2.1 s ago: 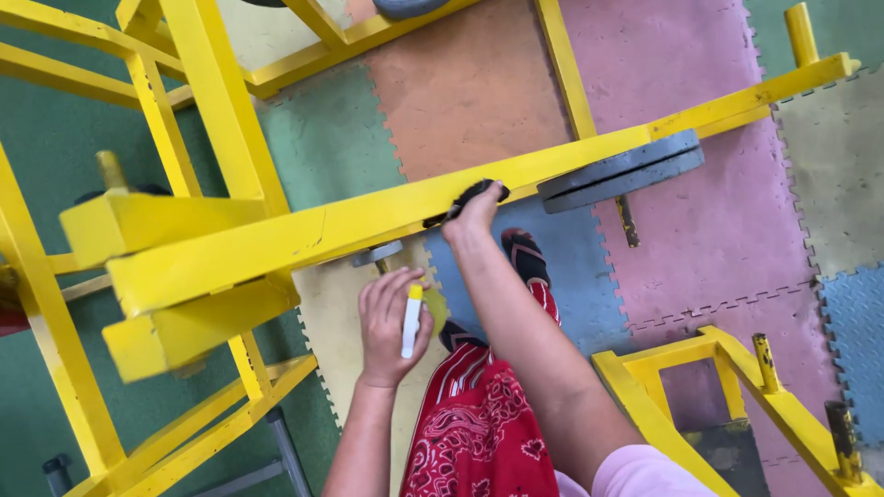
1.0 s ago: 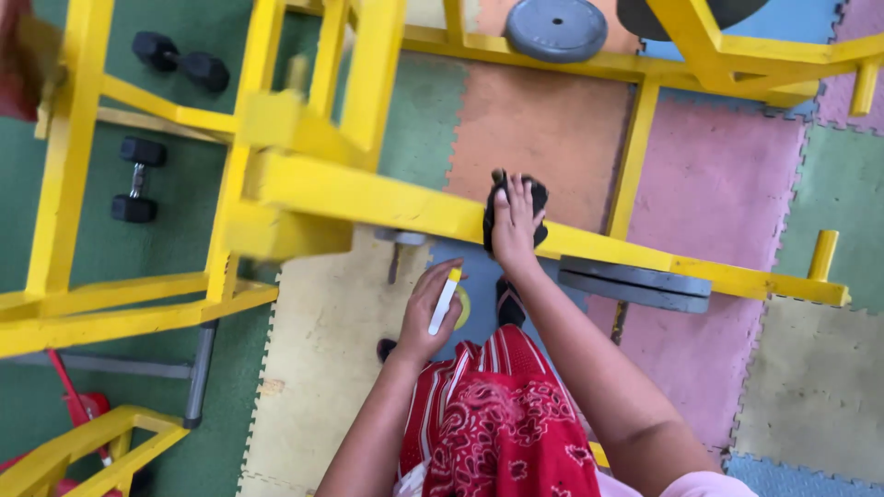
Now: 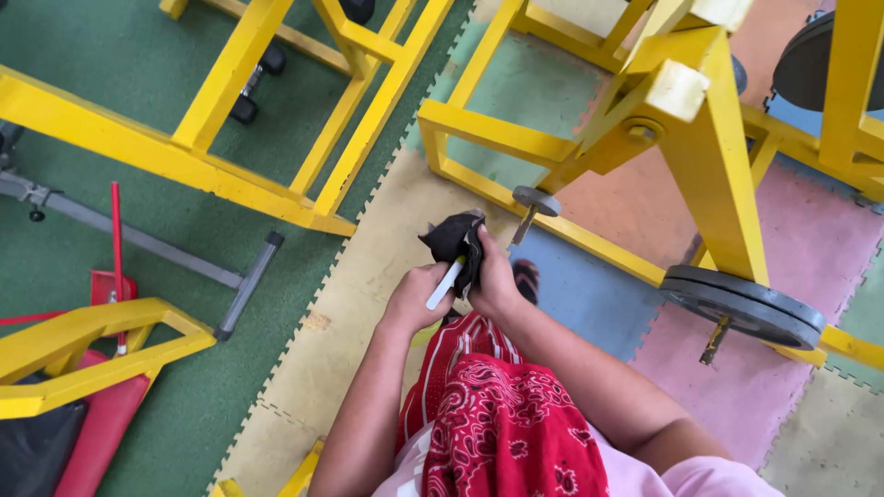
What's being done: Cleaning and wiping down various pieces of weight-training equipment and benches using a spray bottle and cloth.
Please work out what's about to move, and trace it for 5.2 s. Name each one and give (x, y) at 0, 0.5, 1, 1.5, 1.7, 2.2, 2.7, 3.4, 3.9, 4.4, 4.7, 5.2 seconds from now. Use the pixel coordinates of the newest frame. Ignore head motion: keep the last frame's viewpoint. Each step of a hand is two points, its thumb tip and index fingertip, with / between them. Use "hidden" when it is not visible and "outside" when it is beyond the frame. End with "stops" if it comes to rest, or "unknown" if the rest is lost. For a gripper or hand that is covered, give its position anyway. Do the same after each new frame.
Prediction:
yellow spray bottle with white trigger head: (443, 289) (413, 243) (392, 158) (381, 146) (383, 146) (377, 159) (368, 175) (392, 98) (408, 80) (416, 83) (415, 97) (420, 96)
black cleaning cloth: (457, 244) (542, 134) (486, 125) (433, 111) (460, 119) (543, 142) (384, 148) (484, 134) (454, 128) (454, 90) (443, 108) (496, 22)
left hand: (452, 288)/(452, 280) (422, 245)/(419, 218) (401, 163)/(399, 136) (389, 146)/(389, 124) (392, 147)/(393, 123) (386, 159)/(390, 132) (373, 168)/(380, 160) (396, 100)/(404, 83) (414, 85)/(420, 66) (422, 89)/(428, 76) (416, 100)/(428, 92) (428, 103)/(432, 95)
right hand: (485, 226)/(463, 228) (519, 152)/(535, 124) (468, 145)/(466, 115) (436, 125)/(423, 95) (458, 140)/(462, 101) (536, 163)/(535, 131) (399, 146)/(389, 137) (477, 125)/(485, 145) (452, 117)/(454, 118) (452, 100)/(449, 91) (448, 115)/(437, 107) (492, 33)/(491, 23)

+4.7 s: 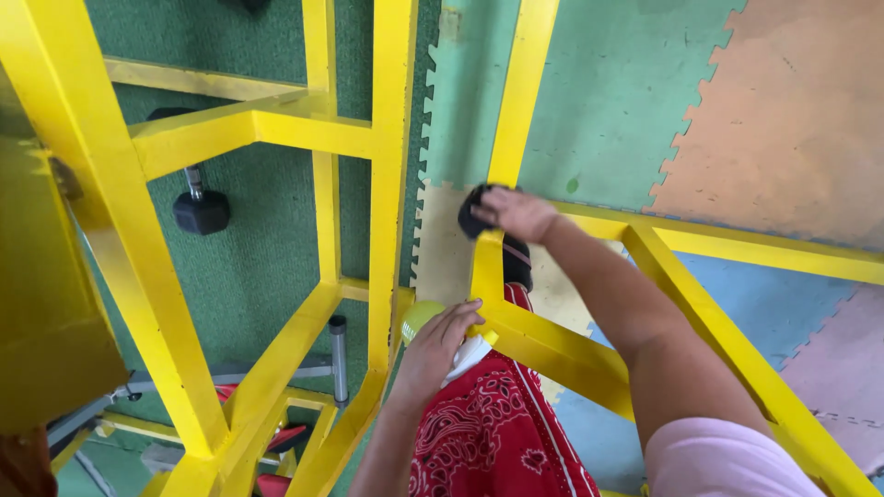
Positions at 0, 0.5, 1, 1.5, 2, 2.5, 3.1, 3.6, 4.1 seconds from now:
yellow spray bottle with white trigger head: (456, 345) (458, 322) (459, 381) outside outside outside outside outside outside
black cleaning cloth: (482, 210) outside (491, 252) (491, 320) outside outside outside hidden outside
left hand: (457, 344)/(472, 320) (476, 328)/(478, 308) (452, 367)/(473, 349) outside/(462, 487) outside outside outside unknown
right hand: (495, 223)/(472, 212) (533, 29)/outside (500, 247)/(480, 239) (495, 323)/(480, 310) outside outside outside unknown

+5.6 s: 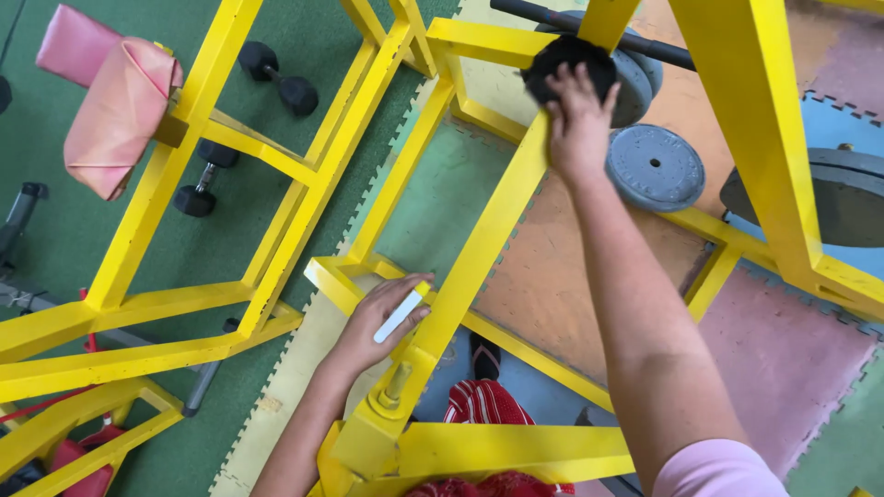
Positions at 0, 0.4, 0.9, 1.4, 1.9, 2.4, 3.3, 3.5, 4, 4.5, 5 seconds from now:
yellow spray bottle with white trigger head: (401, 313) (373, 319) (447, 329) (453, 342) (464, 337) (481, 328) (444, 437) (422, 457) outside outside outside
black cleaning cloth: (569, 72) (454, 281) (498, 211) (540, 143) (572, 86) (430, 264) (444, 449) (502, 446) outside outside outside
left hand: (429, 313)/(430, 279) (402, 316)/(402, 276) (474, 330)/(457, 280) (477, 339)/(463, 296) (475, 336)/(464, 295) (483, 326)/(469, 302) (467, 446)/(477, 425) (451, 475)/(466, 460) outside outside outside
right hand: (553, 109)/(549, 85) (471, 310)/(460, 293) (429, 315)/(455, 281) (525, 168)/(557, 133) (549, 114)/(577, 76) (456, 303)/(451, 273) (441, 474)/(459, 450) (494, 459)/(511, 443) outside outside outside

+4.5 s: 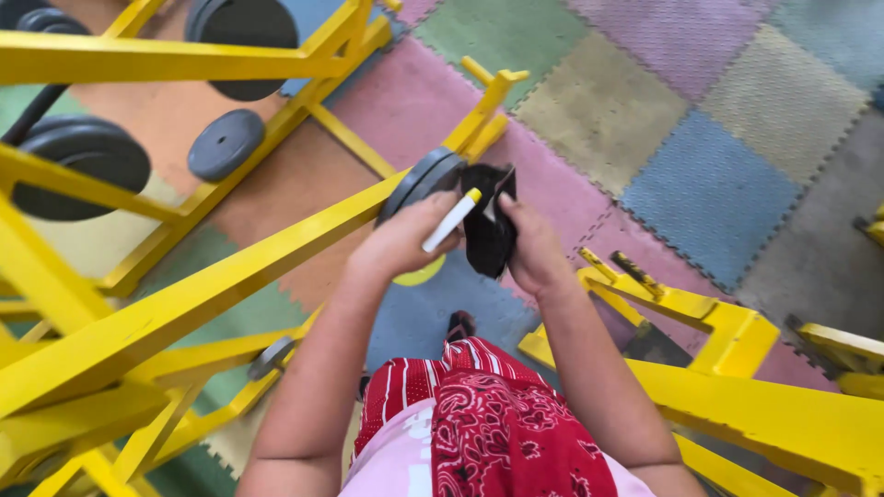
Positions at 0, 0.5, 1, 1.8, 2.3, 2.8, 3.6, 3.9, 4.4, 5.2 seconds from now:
yellow spray bottle with white trigger head: (442, 232) (589, 242) (661, 229) (617, 95) outside outside outside outside outside outside
black cleaning cloth: (488, 218) (647, 238) (707, 243) (664, 82) outside outside outside outside outside outside
left hand: (457, 240)/(460, 217) (603, 252)/(605, 229) (668, 251)/(682, 226) (626, 101)/(639, 85) outside outside outside outside outside outside
right hand: (507, 196)/(484, 189) (650, 219)/(633, 218) (726, 230)/(715, 222) (658, 67)/(660, 72) outside outside outside outside outside outside

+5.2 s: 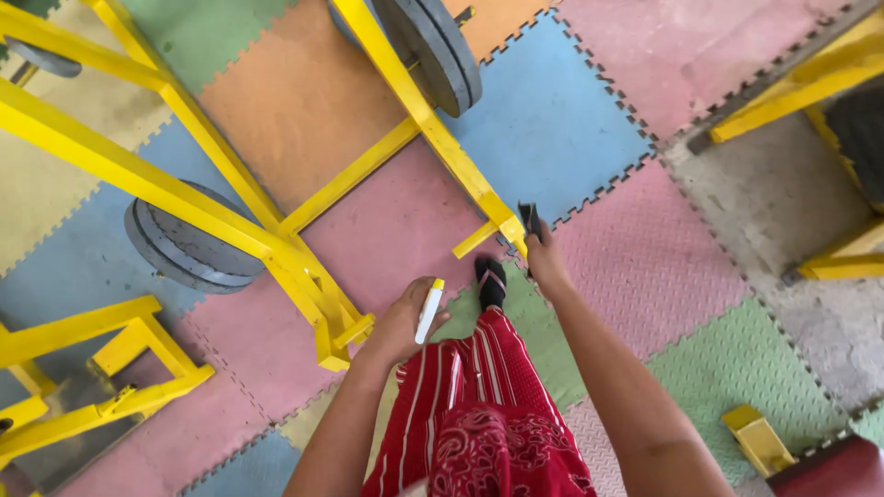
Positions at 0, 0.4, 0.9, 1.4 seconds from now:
yellow spray bottle with white trigger head: (428, 313) (432, 255) (419, 238) (400, 231)
black cleaning cloth: (530, 224) (497, 204) (479, 172) (452, 141)
left hand: (448, 316)/(436, 282) (449, 251)/(434, 227) (433, 232)/(420, 211) (415, 223)/(403, 203)
right hand: (528, 239)/(525, 225) (487, 229)/(489, 208) (470, 198)/(463, 171) (451, 165)/(439, 150)

